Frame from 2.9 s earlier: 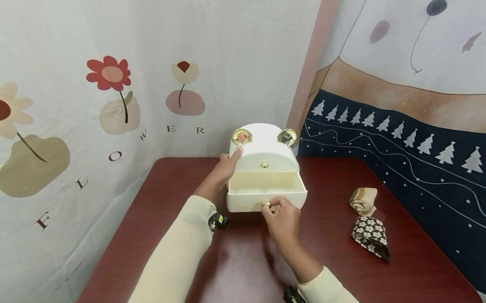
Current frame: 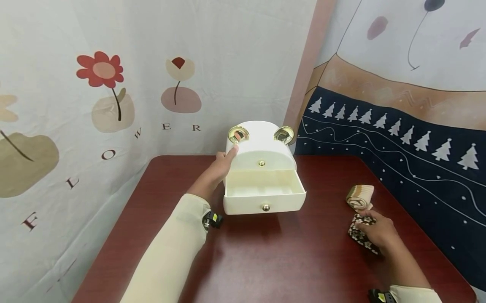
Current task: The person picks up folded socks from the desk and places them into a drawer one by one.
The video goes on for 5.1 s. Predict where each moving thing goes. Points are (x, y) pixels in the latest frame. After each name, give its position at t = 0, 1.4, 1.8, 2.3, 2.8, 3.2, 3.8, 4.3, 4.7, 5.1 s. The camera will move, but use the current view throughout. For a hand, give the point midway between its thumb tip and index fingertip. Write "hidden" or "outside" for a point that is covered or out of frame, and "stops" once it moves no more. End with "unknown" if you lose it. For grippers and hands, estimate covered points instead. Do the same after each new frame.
dark floral folded socks: (362, 231) (354, 216) (341, 201) (328, 187) (311, 172) (286, 171) (274, 175) (269, 183) (262, 188) (261, 187)
right hand: (354, 221) (346, 209) (331, 197) (320, 182) (302, 169) (276, 170) (266, 177) (261, 184) stops

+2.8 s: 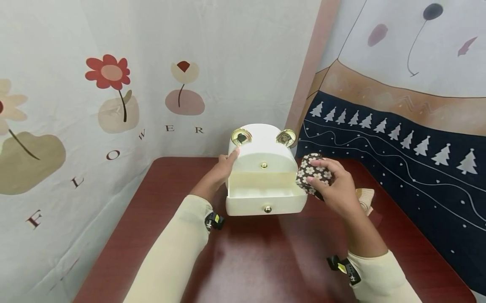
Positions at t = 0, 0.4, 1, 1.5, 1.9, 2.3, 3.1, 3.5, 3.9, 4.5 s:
white rectangular drawer with gold knob: (267, 200) (267, 200) (267, 200) (267, 200) (267, 200) (267, 200) (267, 200) (266, 201) (267, 200) (264, 191)
dark floral folded socks: (313, 173) (288, 172) (277, 176) (272, 184) (265, 189) stops
right hand: (304, 170) (279, 171) (268, 178) (263, 185) (267, 184) (267, 184) (261, 205) (260, 210) (258, 211) (256, 201)

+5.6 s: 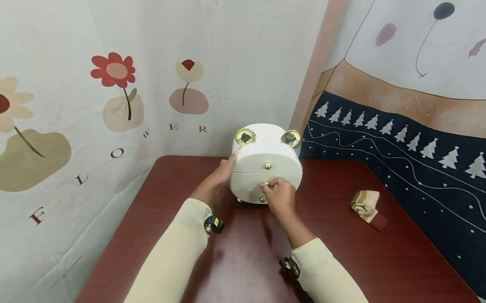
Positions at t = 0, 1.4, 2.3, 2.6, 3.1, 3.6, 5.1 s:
white curved drawer with gold knob: (261, 198) (261, 197) (262, 197) (262, 199) (264, 206) (266, 212) (268, 217)
right hand: (257, 186) (256, 200) (254, 202) (254, 207) (256, 216) (260, 226) (276, 224)

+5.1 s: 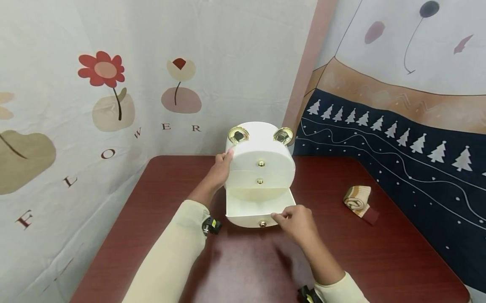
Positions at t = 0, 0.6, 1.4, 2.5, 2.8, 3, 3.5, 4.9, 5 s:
beige striped folded socks: (358, 199) (358, 199) (361, 194) (356, 201) (356, 201) (353, 199) (354, 200) (328, 188) (325, 187)
right hand: (270, 221) (310, 204) (336, 193) (352, 194) (349, 196) (347, 197) (349, 198) (321, 186) (318, 186)

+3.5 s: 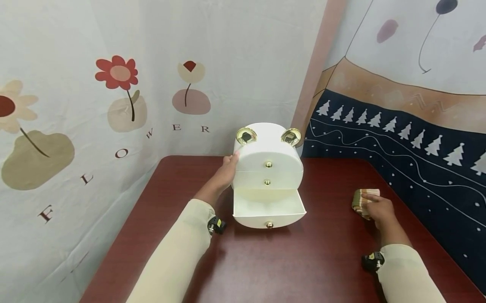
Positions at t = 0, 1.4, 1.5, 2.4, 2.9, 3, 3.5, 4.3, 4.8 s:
beige striped folded socks: (364, 203) (336, 190) (333, 189) (299, 191) (284, 193) (282, 193) (273, 197) (258, 204) (258, 202)
right hand: (359, 201) (329, 188) (326, 187) (292, 191) (277, 195) (276, 196) (266, 201) (251, 209) (259, 211)

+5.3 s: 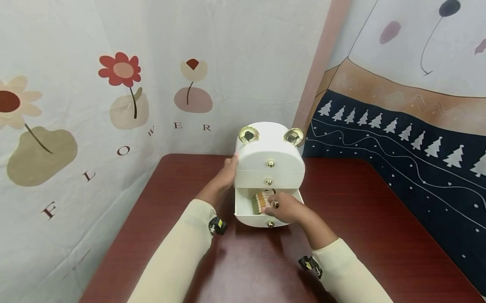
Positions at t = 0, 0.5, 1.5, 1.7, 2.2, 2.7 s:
white curved drawer with gold knob: (270, 217) (270, 217) (270, 216) (269, 213) (268, 203) hidden
right hand: (261, 212) (265, 208) (265, 231) (264, 229) (263, 217) unknown

